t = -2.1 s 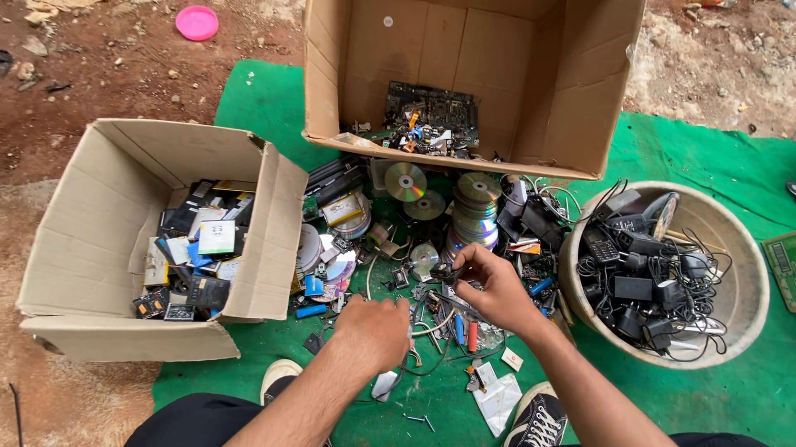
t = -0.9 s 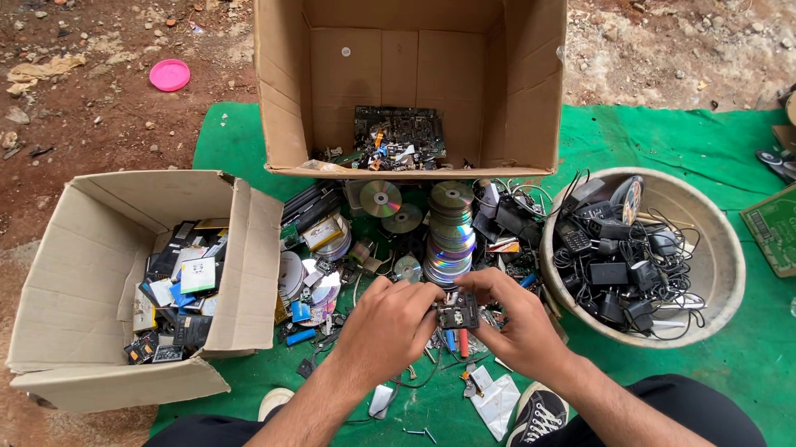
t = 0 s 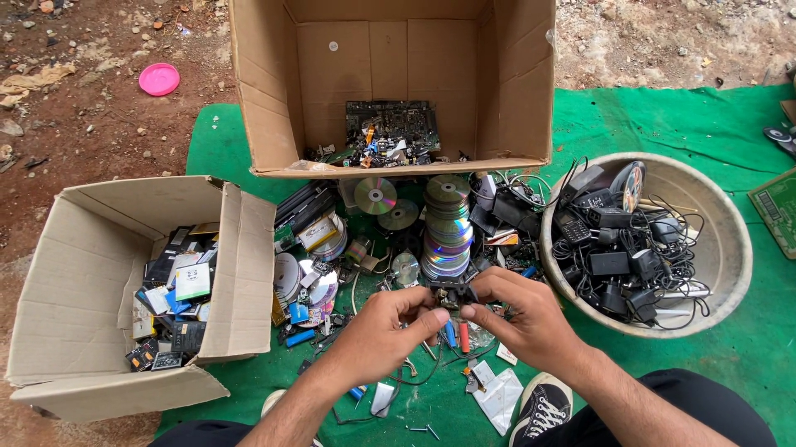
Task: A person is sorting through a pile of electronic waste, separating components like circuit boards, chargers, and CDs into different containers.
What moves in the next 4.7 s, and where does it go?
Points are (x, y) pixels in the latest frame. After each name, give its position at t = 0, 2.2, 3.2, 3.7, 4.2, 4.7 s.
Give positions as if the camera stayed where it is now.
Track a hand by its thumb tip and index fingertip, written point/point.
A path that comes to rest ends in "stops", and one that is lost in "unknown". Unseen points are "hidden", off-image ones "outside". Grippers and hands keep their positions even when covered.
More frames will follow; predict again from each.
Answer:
black square drive component with metal parts: (453, 296) (424, 124) hidden hidden hidden hidden
right hand: (463, 312)/(472, 304) (435, 139)/(426, 137) (496, 384)/(514, 377) (501, 313)/(507, 312) (486, 310)/(481, 304) (475, 304)/(457, 283)

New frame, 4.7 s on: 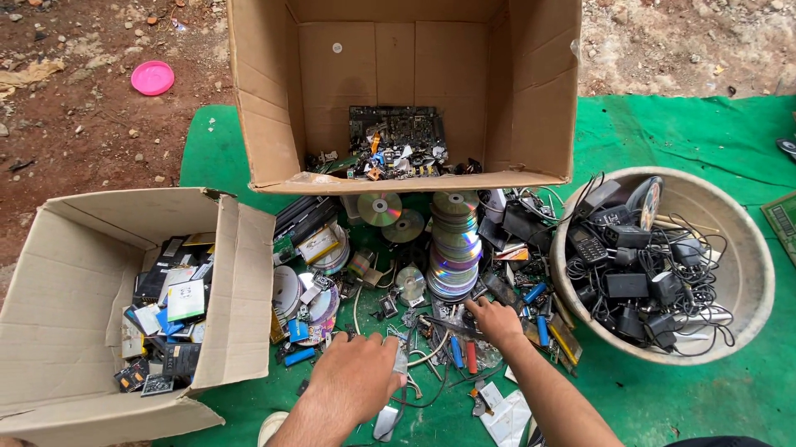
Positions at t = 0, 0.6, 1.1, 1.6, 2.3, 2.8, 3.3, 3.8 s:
narrow black plastic drive component: hidden (472, 304) (470, 366) (482, 383) (480, 376) (480, 378) (481, 357) (478, 353)
left hand: (406, 379)/(389, 351) (411, 376)/(394, 351) (465, 396)/(459, 327) (491, 419)/(488, 363) (487, 408)/(484, 355) (485, 409)/(483, 356) (476, 378)/(479, 337) (475, 368)/(479, 343)
right hand: (485, 324)/(467, 302) (467, 312)/(476, 299) (480, 376)/(483, 349) (496, 392)/(499, 361) (490, 400)/(492, 362) (490, 402)/(491, 370) (496, 398)/(505, 351) (489, 409)/(497, 345)

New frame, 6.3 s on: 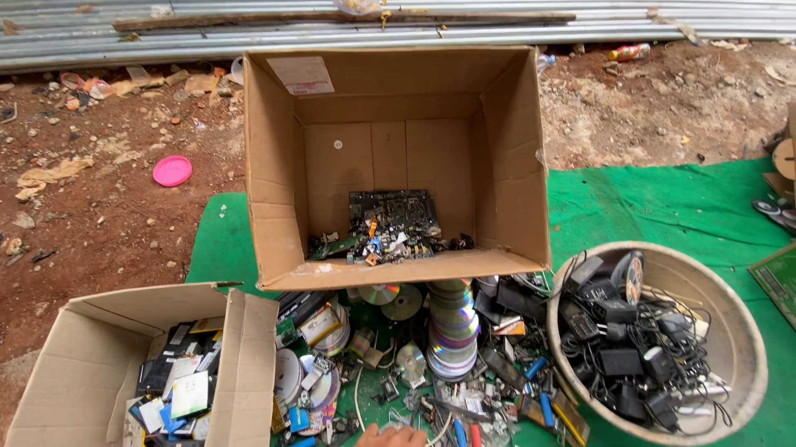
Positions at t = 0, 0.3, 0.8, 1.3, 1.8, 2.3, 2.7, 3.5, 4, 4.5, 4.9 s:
flat black and silver electronic module: hidden hidden hidden hidden hidden hidden (499, 364) outside outside outside outside
right hand: outside outside (509, 430)/(516, 434) (507, 401)/(511, 399) (508, 414)/(510, 409) (518, 412)/(502, 378) (503, 380)/(505, 376) outside/(487, 429) outside/(479, 444) outside outside

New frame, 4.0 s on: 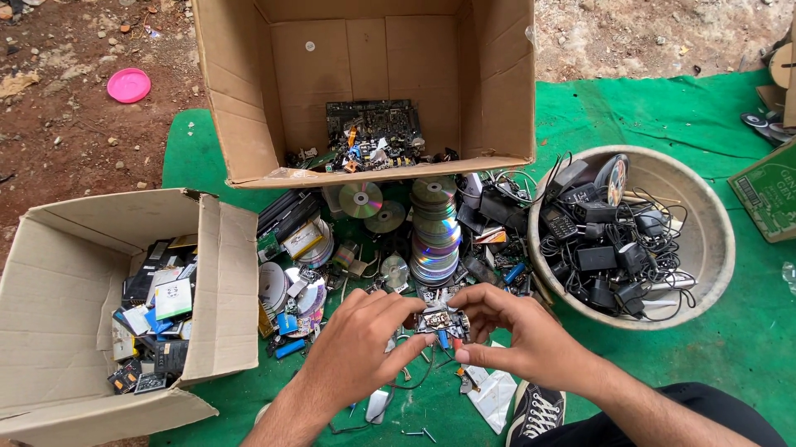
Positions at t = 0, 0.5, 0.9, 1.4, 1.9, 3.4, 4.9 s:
flat black and silver electronic module: (442, 320) (441, 317) (438, 311) (431, 311) (435, 288) hidden hidden
left hand: (432, 341)/(422, 311) (433, 329)/(415, 327) (430, 323)/(408, 332) (421, 320)/(416, 309) (424, 317)/(409, 295) unknown
right hand: (455, 355)/(449, 308) (452, 332)/(448, 322) (461, 326)/(442, 315) (451, 333)/(438, 310) (451, 291)/(444, 292) (432, 170)/(427, 181) (514, 279)/(510, 273)

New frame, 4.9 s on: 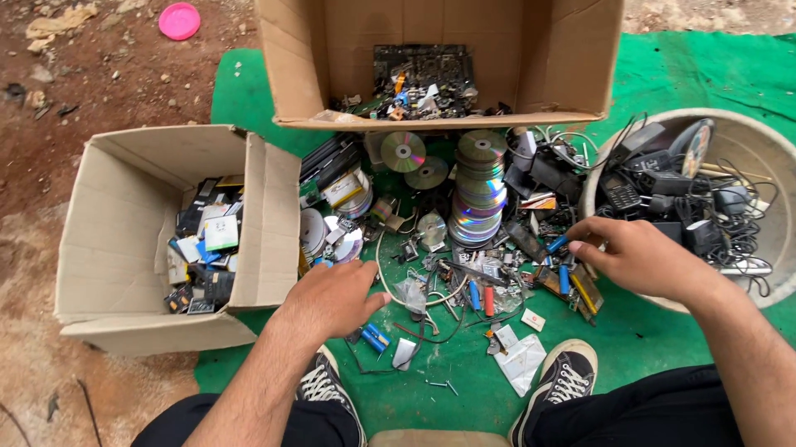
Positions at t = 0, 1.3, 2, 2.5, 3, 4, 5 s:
black optical pickup with ribbon cable: hidden (448, 269) (441, 251) (464, 286) (484, 309) (488, 308) (491, 306)
left hand: (388, 296)/(367, 283) (394, 313)/(373, 293) (399, 308)/(380, 288) (448, 310)/(439, 230) (487, 349)/(482, 264) (502, 346)/(489, 269) (510, 333)/(491, 268)
right hand: (572, 248)/(566, 243) (441, 277)/(460, 276) (440, 251)/(447, 259) (470, 289)/(480, 305) (495, 315)/(506, 330) (495, 324)/(495, 335) (492, 297)/(500, 334)

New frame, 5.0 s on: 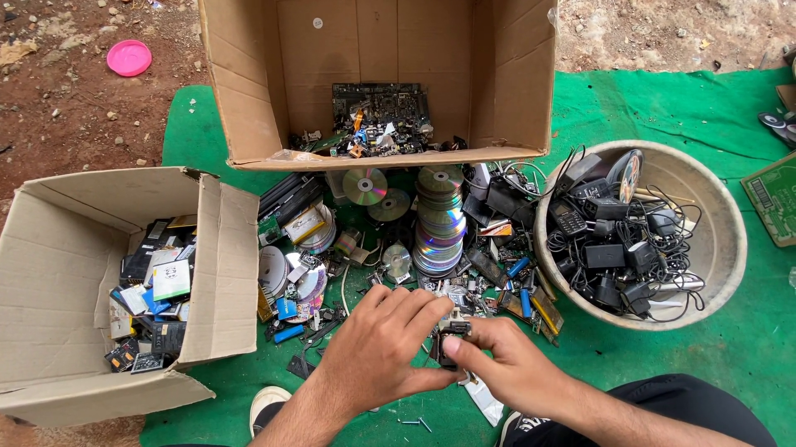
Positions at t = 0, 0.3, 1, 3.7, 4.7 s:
left hand: (469, 372)/(447, 306) (469, 375)/(449, 306) (453, 370)/(452, 305) (412, 346)/(392, 339) (406, 367)/(396, 325)
right hand: (451, 335)/(462, 371) (459, 322)/(463, 369) (459, 314)/(470, 336) (461, 270)/(459, 278) (453, 392)/(453, 372)

